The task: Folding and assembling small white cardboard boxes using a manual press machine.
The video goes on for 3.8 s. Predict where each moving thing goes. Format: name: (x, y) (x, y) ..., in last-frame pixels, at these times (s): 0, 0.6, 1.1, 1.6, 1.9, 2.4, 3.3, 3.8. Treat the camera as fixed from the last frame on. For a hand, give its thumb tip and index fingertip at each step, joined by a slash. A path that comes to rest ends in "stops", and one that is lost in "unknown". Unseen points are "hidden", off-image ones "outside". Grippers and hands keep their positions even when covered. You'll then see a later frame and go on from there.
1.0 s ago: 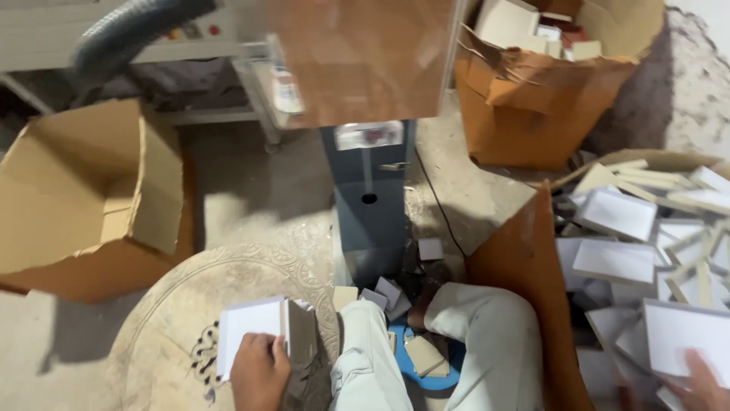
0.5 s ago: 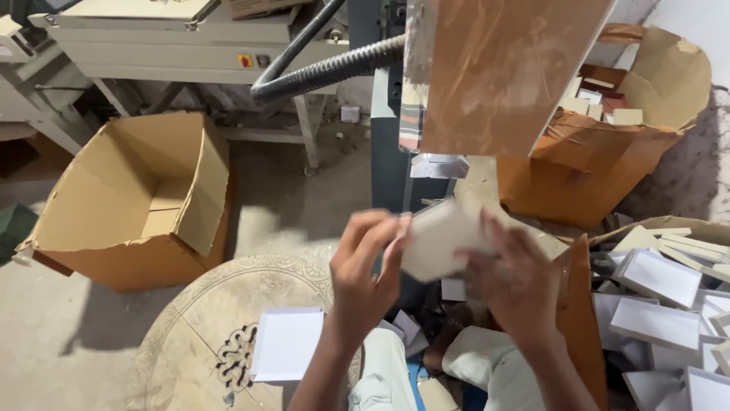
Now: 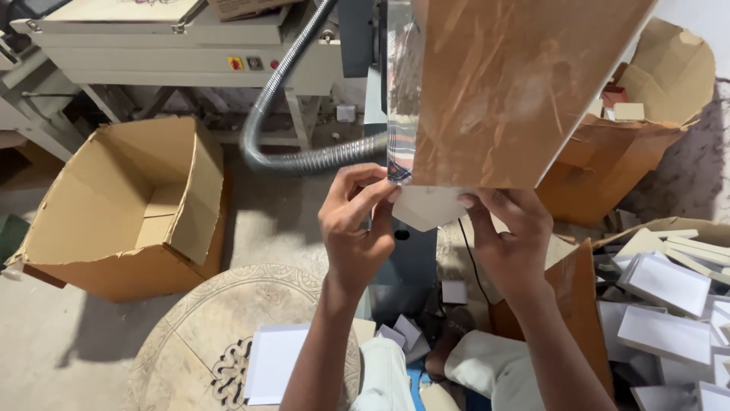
shallow white cardboard box: (429, 203) (428, 205) (450, 194) (425, 197) (429, 199) (427, 199) (447, 235) (455, 263)
left hand: (389, 194)/(395, 182) (381, 192)/(388, 180) (394, 200)/(408, 188) (384, 194)/(392, 181) (381, 192)/(392, 179) (375, 194)/(384, 176) (406, 238)/(401, 199) (393, 324)/(363, 212)
right hand: (465, 199)/(469, 184) (472, 204)/(472, 186) (463, 211)/(477, 181) (464, 196)/(471, 172) (461, 190)/(483, 159) (462, 195)/(471, 172) (488, 266)/(518, 260) (518, 314)/(531, 320)

